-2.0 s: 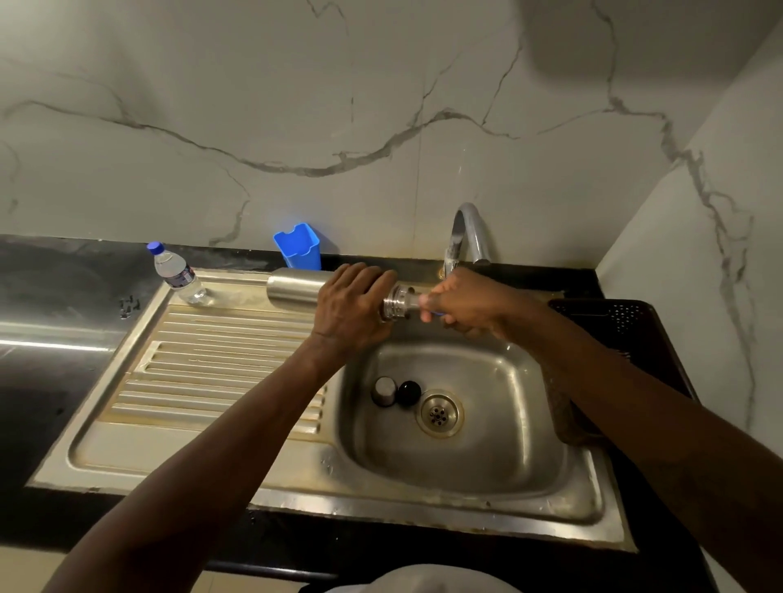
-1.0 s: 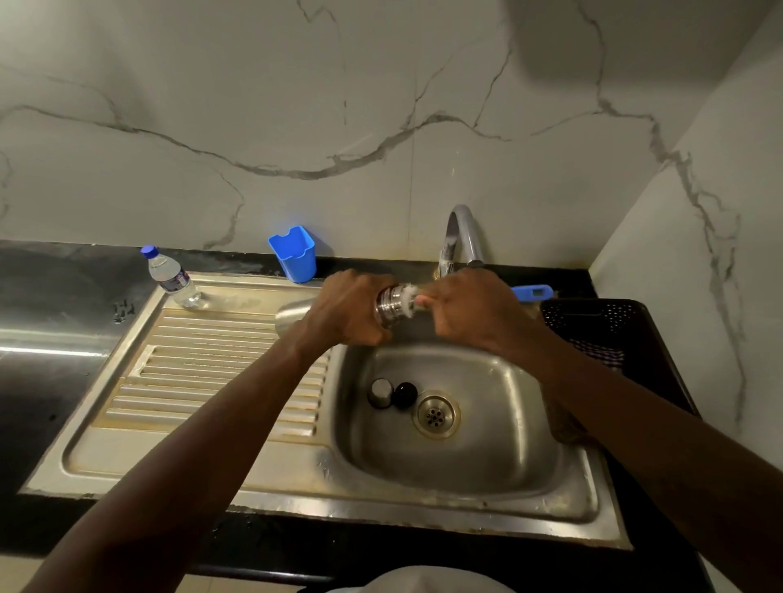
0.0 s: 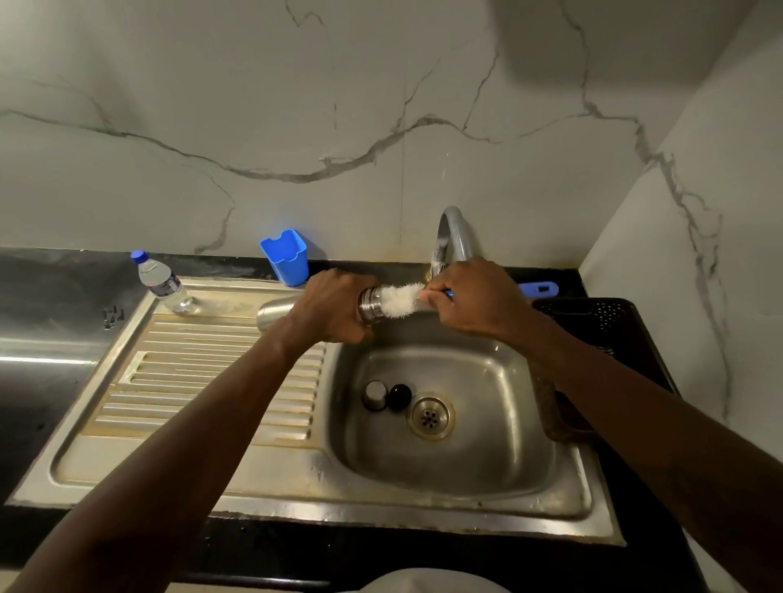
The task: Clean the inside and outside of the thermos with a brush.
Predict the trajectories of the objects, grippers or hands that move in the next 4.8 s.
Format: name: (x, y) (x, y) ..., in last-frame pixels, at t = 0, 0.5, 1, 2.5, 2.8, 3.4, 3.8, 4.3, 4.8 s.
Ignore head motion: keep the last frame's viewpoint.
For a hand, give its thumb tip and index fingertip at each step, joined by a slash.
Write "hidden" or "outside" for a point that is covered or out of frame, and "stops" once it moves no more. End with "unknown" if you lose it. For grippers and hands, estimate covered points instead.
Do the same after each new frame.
stainless steel thermos: (319, 311) (335, 343) (323, 286) (333, 294) (311, 281) (312, 284) (323, 320) (341, 302) (324, 312)
blue and white bottle brush: (427, 297) (429, 304) (423, 289) (414, 293) (422, 289) (414, 288) (419, 294) (426, 285) (455, 291)
left hand: (373, 326)/(371, 299) (369, 354)/(379, 330) (388, 298)/(383, 270) (386, 303)/(383, 276) (378, 287)/(374, 266) (375, 292)/(376, 270) (364, 335)/(370, 303) (390, 328)/(385, 235) (352, 333)/(356, 293)
right hand: (425, 293)/(432, 304) (443, 303)/(433, 306) (421, 297)/(425, 306) (407, 296)/(417, 298) (413, 293)/(425, 305) (406, 286)/(414, 288) (439, 311)/(437, 302) (422, 276)/(428, 284) (454, 284)/(467, 292)

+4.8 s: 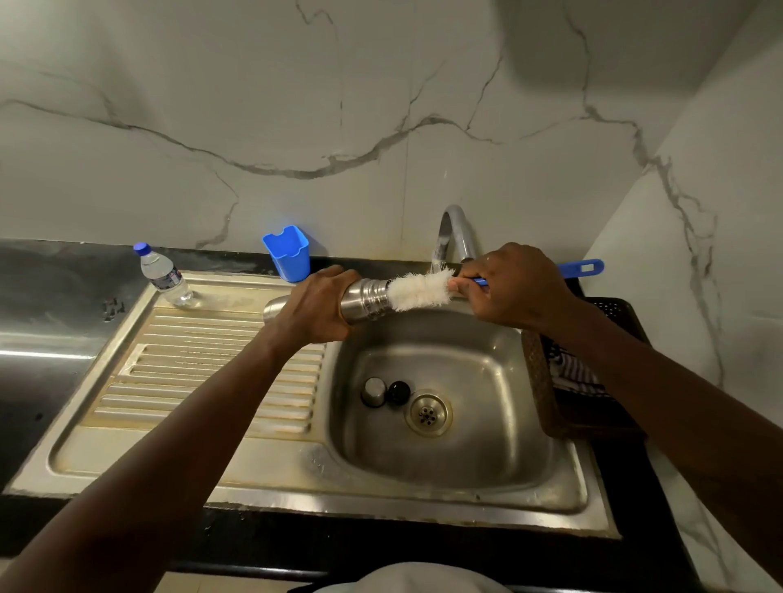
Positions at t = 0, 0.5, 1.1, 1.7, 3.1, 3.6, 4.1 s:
stainless steel thermos: (327, 306) (316, 304) (308, 303) (341, 330) (357, 330) (358, 334) (356, 338)
blue and white bottle brush: (458, 286) (475, 292) (485, 297) (477, 272) (452, 299) (431, 275) (426, 277)
left hand: (354, 328)/(359, 288) (338, 327)/(350, 289) (329, 322)/(341, 290) (375, 332)/(361, 293) (402, 317)/(374, 269) (396, 298)/(397, 297) (395, 306)/(393, 287)
right hand: (457, 279)/(469, 287) (476, 287)/(491, 296) (486, 289)/(500, 303) (486, 274)/(482, 277) (456, 302)/(453, 313) (434, 279)/(433, 291) (426, 284)/(427, 294)

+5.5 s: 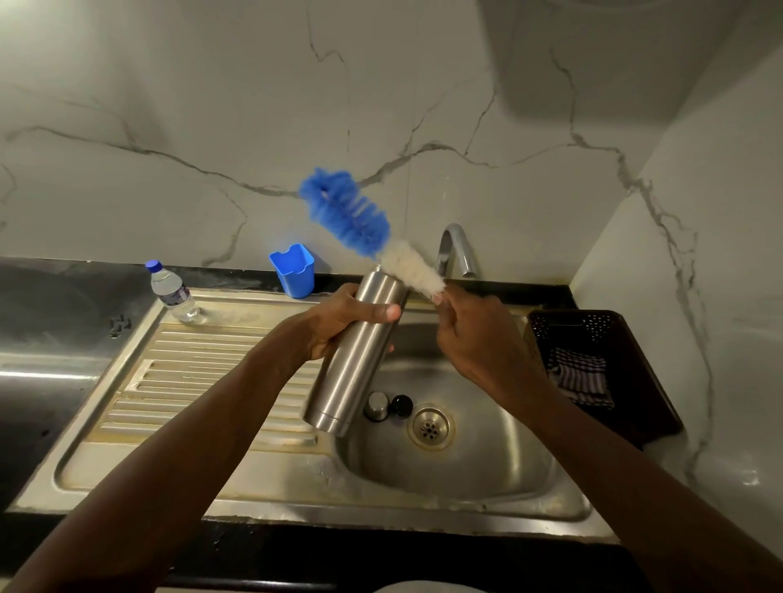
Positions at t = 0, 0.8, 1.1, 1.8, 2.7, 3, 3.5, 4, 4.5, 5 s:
stainless steel thermos: (357, 347) (362, 346) (362, 344) (357, 344) (353, 346) (355, 331) (360, 321) (363, 294) stops
blue and white bottle brush: (437, 290) (432, 293) (449, 315) (464, 326) (454, 320) (451, 307) (469, 299) (435, 355) (443, 347) (424, 309)
left hand: (402, 322)/(396, 309) (410, 317)/(403, 298) (403, 318)/(397, 307) (401, 324)/(391, 306) (394, 320)/(388, 301) (367, 290)/(388, 281) (371, 247)/(383, 268) (349, 218)/(361, 239) (348, 221)/(367, 234) (326, 216)/(364, 231)
right hand: (439, 297)/(441, 306) (436, 303)/(436, 307) (448, 317)/(449, 316) (468, 332)/(467, 332) (450, 325)/(451, 322) (449, 314)/(449, 313) (471, 302)/(462, 309) (437, 363)/(421, 328) (444, 343)/(434, 315) (435, 317)/(420, 296)

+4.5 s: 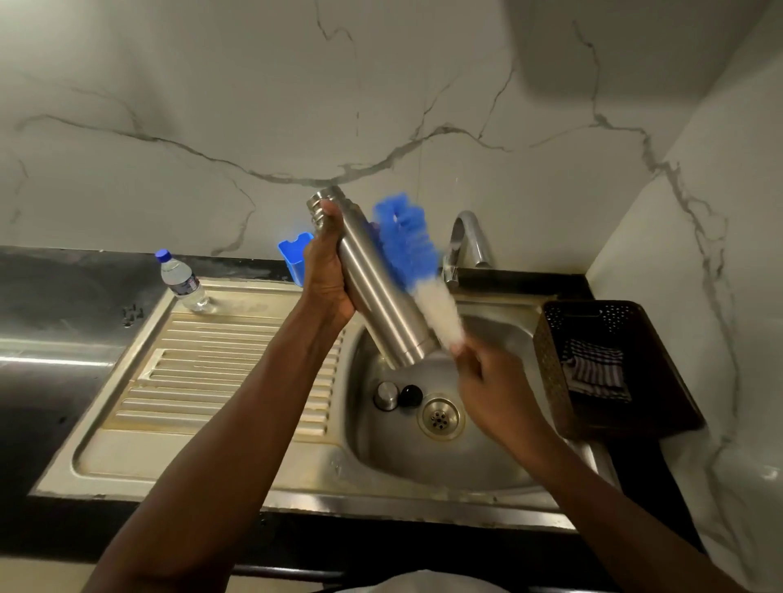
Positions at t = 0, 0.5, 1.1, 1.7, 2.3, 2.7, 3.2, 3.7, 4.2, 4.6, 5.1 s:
stainless steel thermos: (373, 279) (375, 282) (381, 273) (350, 254) (353, 273) (369, 255) (349, 259) (347, 256) (364, 262) (337, 244) (337, 256)
blue and white bottle brush: (454, 340) (435, 301) (436, 306) (442, 300) (412, 307) (425, 255) (424, 279) (427, 287) (422, 298) (427, 349) (437, 359)
left hand: (356, 209)/(375, 222) (333, 204)/(373, 219) (331, 190)/(370, 220) (302, 183)/(355, 192) (319, 202)/(356, 212) (324, 201)/(371, 205) (297, 197)/(346, 192) (291, 202)/(355, 207) (324, 204)/(380, 218) (315, 198)/(343, 213) (325, 201)/(363, 214)
right hand: (455, 336)/(445, 306) (447, 309)/(431, 287) (385, 334)/(436, 266) (455, 313)/(446, 276) (424, 308)/(414, 305) (428, 263)/(421, 259) (427, 293)/(422, 307) (418, 288)/(410, 299) (403, 304)/(409, 321) (422, 349)/(418, 370) (430, 355)/(429, 379)

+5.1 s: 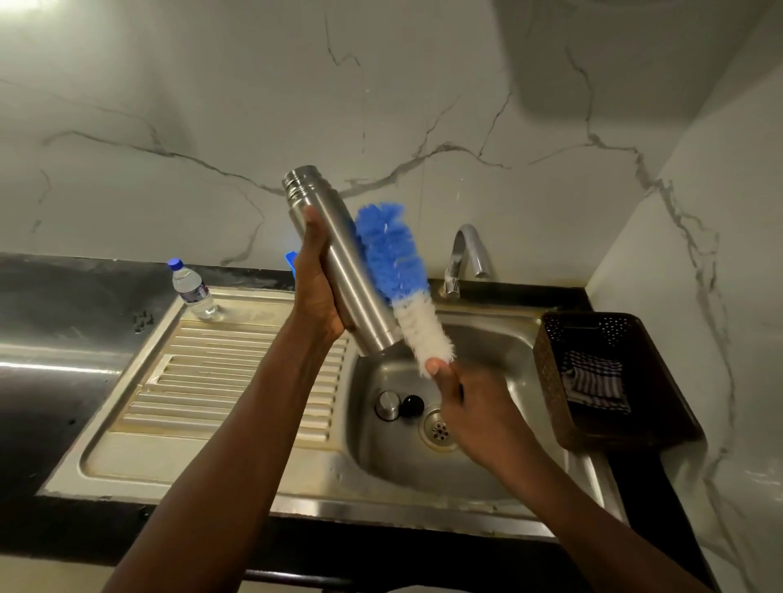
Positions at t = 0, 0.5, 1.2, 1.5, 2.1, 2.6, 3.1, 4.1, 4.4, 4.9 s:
stainless steel thermos: (343, 263) (354, 278) (377, 285) (374, 301) (370, 287) (372, 286) (365, 277) (386, 297) (405, 302) (395, 306)
blue and white bottle brush: (437, 362) (440, 363) (434, 304) (431, 330) (435, 315) (433, 349) (436, 331) (435, 316) (463, 341) (473, 329)
left hand: (333, 211)/(368, 225) (330, 236)/(362, 236) (363, 244)/(380, 255) (340, 245)/(381, 254) (330, 239)/(373, 244) (355, 252)/(375, 251) (356, 234)/(376, 246) (355, 247)/(389, 263) (402, 255)/(412, 273) (362, 280)/(382, 295)
right hand: (430, 358)/(429, 382) (434, 355)/(431, 373) (428, 299)/(427, 325) (427, 320)/(424, 340) (431, 323)/(432, 340) (429, 350)/(424, 368) (431, 324)/(427, 344) (437, 320)/(434, 339) (461, 337)/(458, 358) (471, 327)/(466, 344)

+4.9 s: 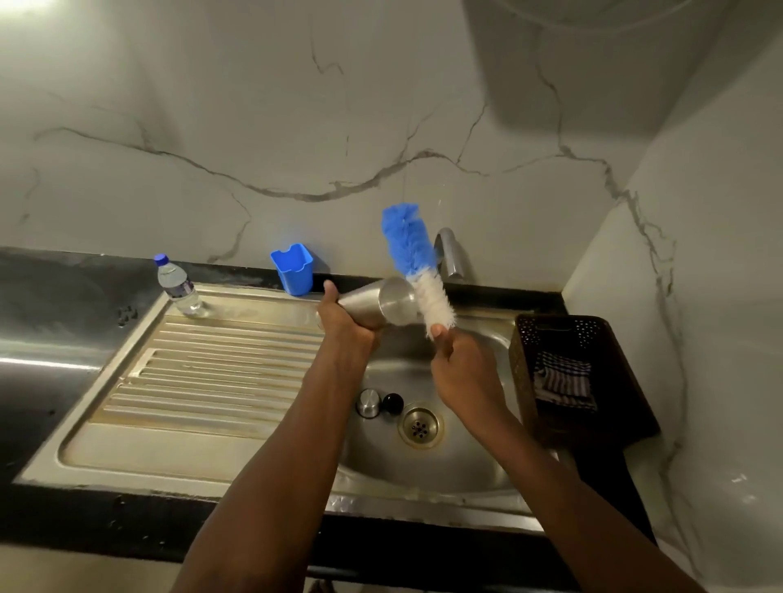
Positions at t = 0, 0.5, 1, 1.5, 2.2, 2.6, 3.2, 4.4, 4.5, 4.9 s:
stainless steel thermos: (372, 304) (363, 302) (355, 306) (369, 307) (368, 306) (364, 303) (365, 300) (295, 324) (289, 321) (274, 307)
blue and white bottle brush: (442, 326) (420, 324) (404, 336) (422, 305) (419, 300) (419, 311) (424, 302) (376, 213) (355, 209) (306, 216)
left hand: (340, 278)/(361, 293) (340, 290)/(353, 303) (339, 291)/(350, 309) (346, 293)/(353, 312) (346, 290)/(355, 309) (343, 287)/(353, 305) (340, 285)/(353, 300) (298, 294)/(273, 290) (294, 293)/(269, 288) (276, 280)/(257, 276)
right hand: (439, 324)/(436, 341) (420, 326)/(421, 335) (405, 336)/(406, 347) (423, 305)/(426, 320) (418, 303)/(421, 318) (417, 319)/(419, 333) (418, 307)/(422, 319) (383, 215)/(382, 213) (360, 209)/(361, 205) (312, 205)/(311, 206)

